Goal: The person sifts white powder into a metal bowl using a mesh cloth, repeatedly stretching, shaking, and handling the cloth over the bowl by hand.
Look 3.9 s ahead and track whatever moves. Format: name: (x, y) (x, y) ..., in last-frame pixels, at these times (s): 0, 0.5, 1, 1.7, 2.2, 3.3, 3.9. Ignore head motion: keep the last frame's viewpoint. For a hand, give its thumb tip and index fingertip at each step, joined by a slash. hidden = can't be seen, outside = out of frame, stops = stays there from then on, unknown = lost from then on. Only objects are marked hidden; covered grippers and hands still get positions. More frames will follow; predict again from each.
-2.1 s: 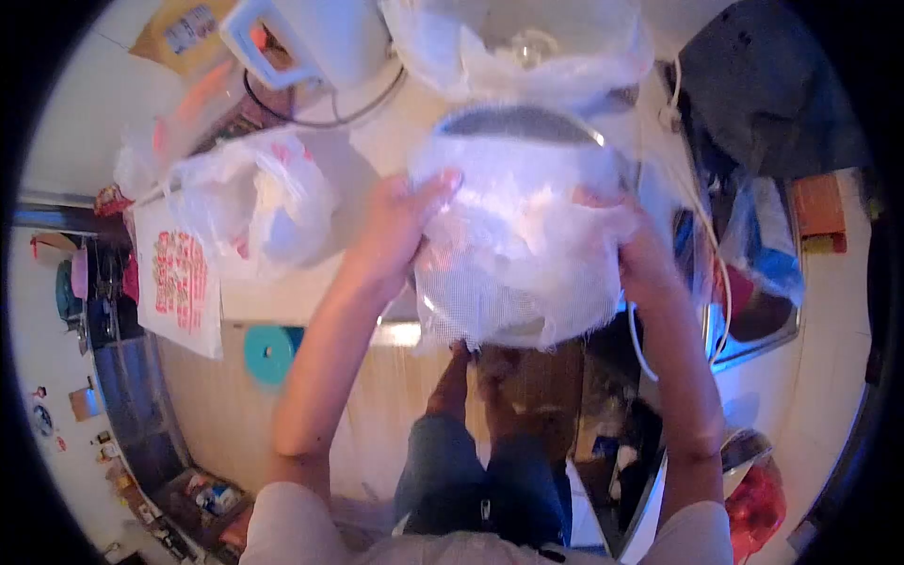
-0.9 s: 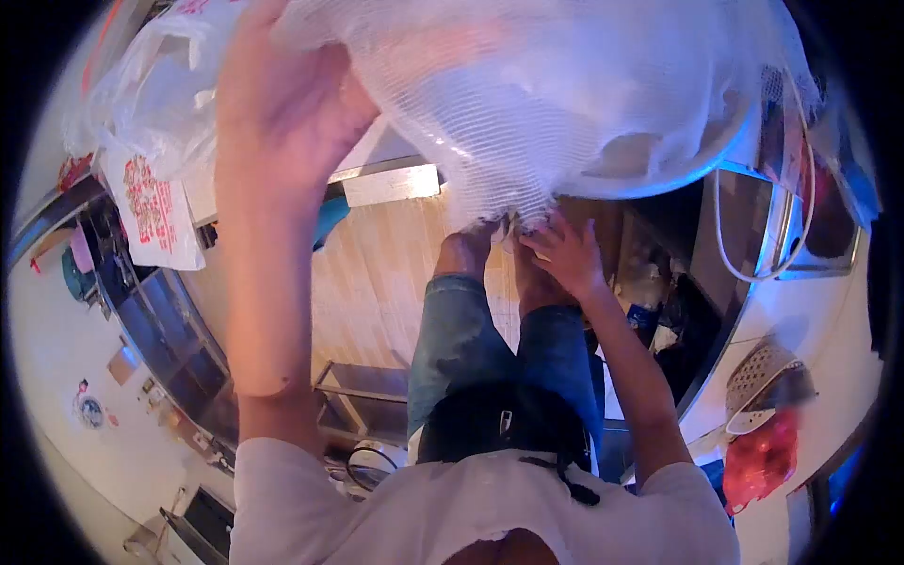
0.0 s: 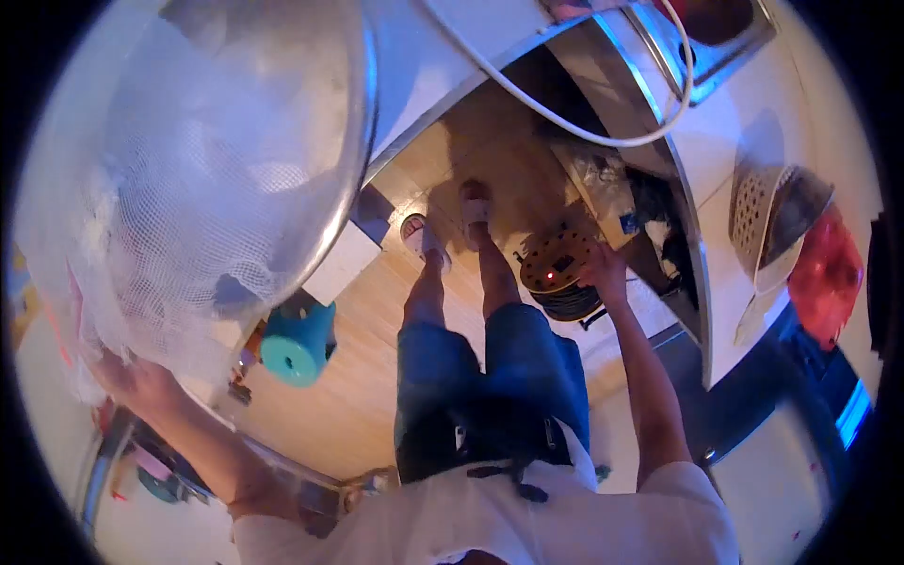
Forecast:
white mesh cloth: (177, 219) (131, 223) (124, 181) (144, 197) (80, 252) (127, 180) (107, 206)
left hand: (126, 306)/(90, 260) (137, 303)/(86, 255) (104, 286)/(55, 236) (98, 305)/(93, 245) (64, 264)/(93, 230) (80, 246)/(92, 223) (86, 291)/(86, 252)
right hand: (590, 258)/(587, 245) (543, 359)/(534, 357) (546, 356)/(535, 355) (817, 310)/(665, 129) unknown

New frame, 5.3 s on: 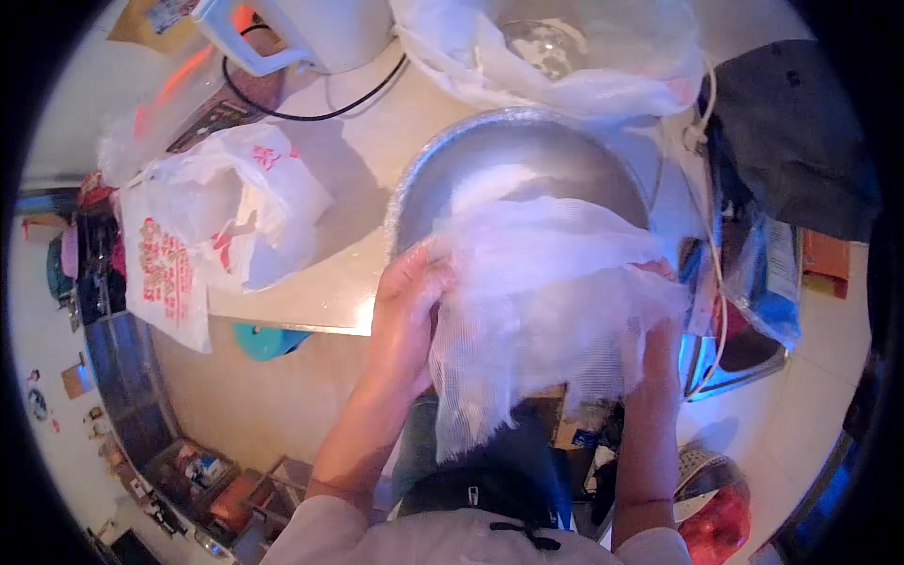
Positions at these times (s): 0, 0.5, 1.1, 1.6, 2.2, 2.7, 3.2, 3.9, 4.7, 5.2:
white mesh cloth: (548, 297) (582, 364) (120, 236) (148, 247) (155, 244) (316, 95) (797, 290) (731, 413) outside hidden
left hand: (450, 264)/(461, 233) (390, 315)/(426, 276) (120, 250)/(140, 224) (165, 237)/(173, 205) (176, 280)/(169, 249) (209, 317)/(203, 280) (142, 281)/(112, 226) (697, 460)/(700, 362) (191, 562)/(273, 358) unknown
right hand: (633, 264)/(624, 246) (735, 308)/(708, 270) unknown

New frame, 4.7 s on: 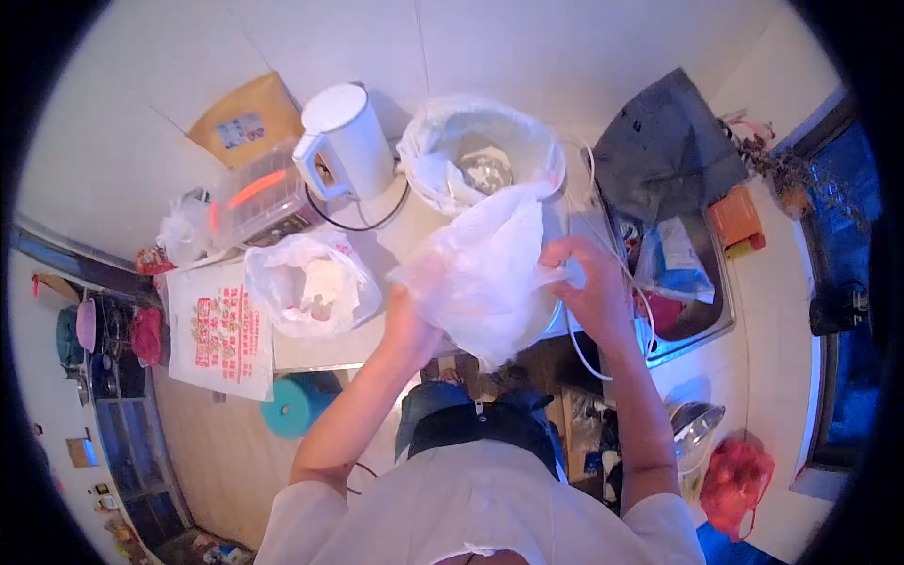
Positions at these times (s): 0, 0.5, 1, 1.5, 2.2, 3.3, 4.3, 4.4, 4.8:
white mesh cloth: (483, 271) (576, 222) (596, 235) (597, 244) (573, 249) (528, 236) (542, 265) (548, 262) (524, 246)
left hand: (438, 267)/(445, 251) (349, 284)/(442, 224) (545, 180)/(584, 177) (591, 181)/(563, 141) (574, 175)/(570, 151) (548, 186)/(553, 182) (537, 184)/(555, 190) (529, 173)/(558, 180) (534, 223)/(537, 198)
right hand: (556, 274)/(563, 235) (687, 157)/(661, 141) (659, 95)/(629, 89) (625, 223)/(632, 199) (623, 238)/(621, 229) (673, 155)/(632, 139) (585, 288)/(564, 277) (585, 279)/(568, 259) (610, 294)/(616, 240)

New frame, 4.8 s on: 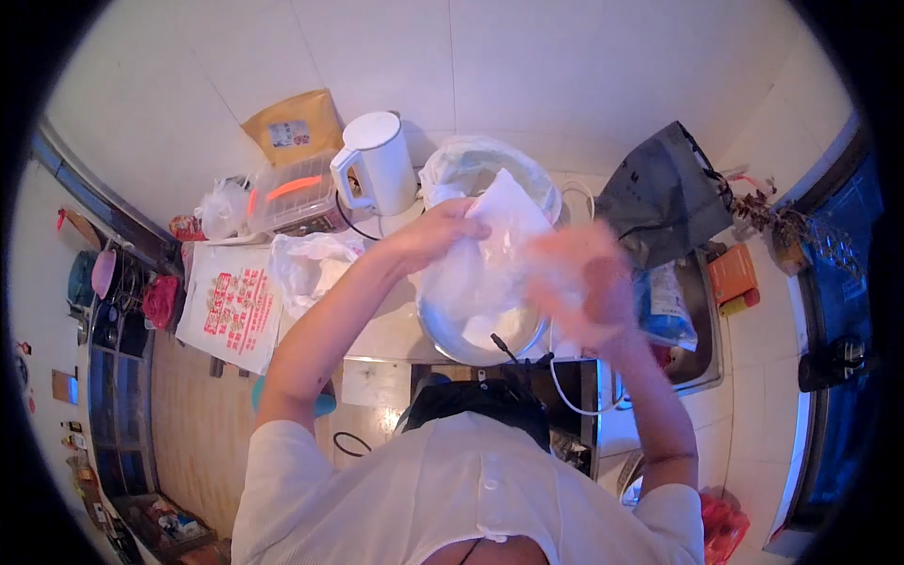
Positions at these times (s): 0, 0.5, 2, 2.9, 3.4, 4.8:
white mesh cloth: (487, 251) (485, 248) (457, 287) (469, 269) (469, 265) (501, 304)
small metal bowl: hidden hidden (490, 205) (507, 218) (520, 229) (492, 208)
left hand: (493, 232)/(505, 217) (435, 219)/(436, 212) (429, 281)/(433, 280) (450, 251)/(459, 252) (452, 257)/(463, 245) (478, 289)/(482, 292)
right hand: (534, 281)/(542, 240) (533, 231)/(531, 220) (498, 177)/(496, 170) (522, 198)/(523, 178) (534, 221)/(532, 197) (535, 300)/(529, 302)

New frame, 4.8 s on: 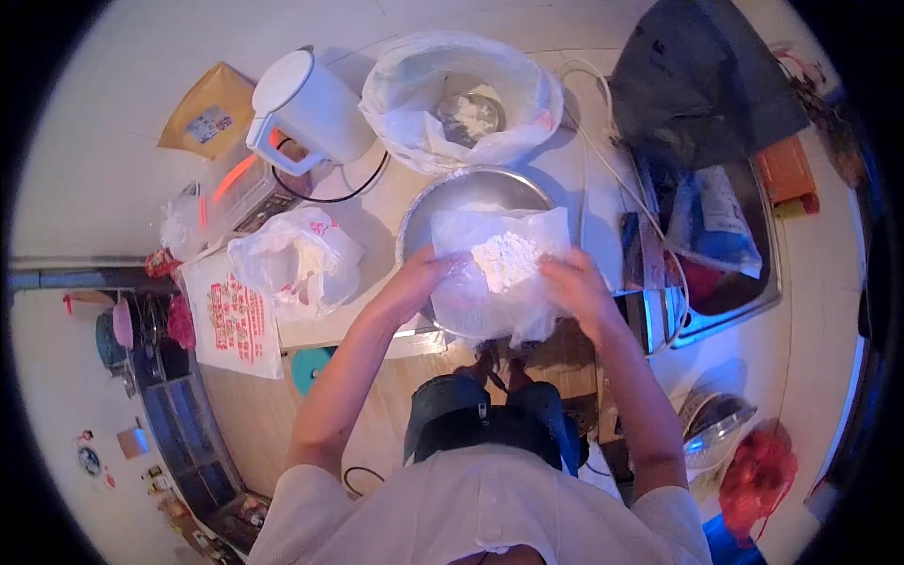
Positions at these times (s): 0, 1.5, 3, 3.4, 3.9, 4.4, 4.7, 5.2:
white mesh cloth: (500, 268) (451, 219) (461, 218) (468, 227) (472, 255) (463, 256) (466, 261) (462, 253)
left hand: (462, 255)/(471, 254) (390, 247)/(382, 228) (390, 232)/(402, 239) (417, 259)/(406, 238) (422, 257)/(429, 249) (413, 258)/(427, 251) (415, 268)/(425, 257) (425, 255)/(435, 251)
right hand: (549, 255)/(541, 256) (507, 214)/(508, 207) (512, 213)/(502, 221) (510, 212)/(502, 214) (515, 227)/(507, 226) (513, 227)/(511, 227) (512, 234)/(505, 231) (503, 229)/(498, 228)

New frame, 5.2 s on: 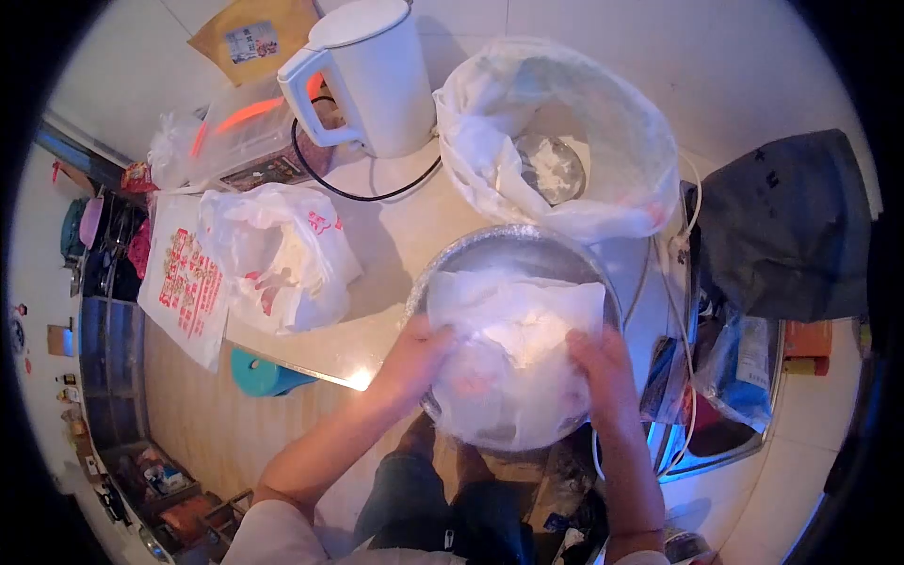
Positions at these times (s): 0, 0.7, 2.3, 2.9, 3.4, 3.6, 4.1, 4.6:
white mesh cloth: (513, 346) (512, 344) (551, 295) (508, 279) (523, 329) (542, 333) (535, 316) (535, 328)
left hand: (460, 331)/(473, 326) (442, 321)/(458, 309) (432, 326)/(419, 273) (390, 292)/(386, 260) (406, 333)/(425, 296) (445, 325)/(452, 288) (408, 297)/(441, 287) (436, 315)/(457, 294)
right hand: (581, 337)/(568, 329) (584, 334)/(570, 321) (657, 294)/(635, 295) unknown

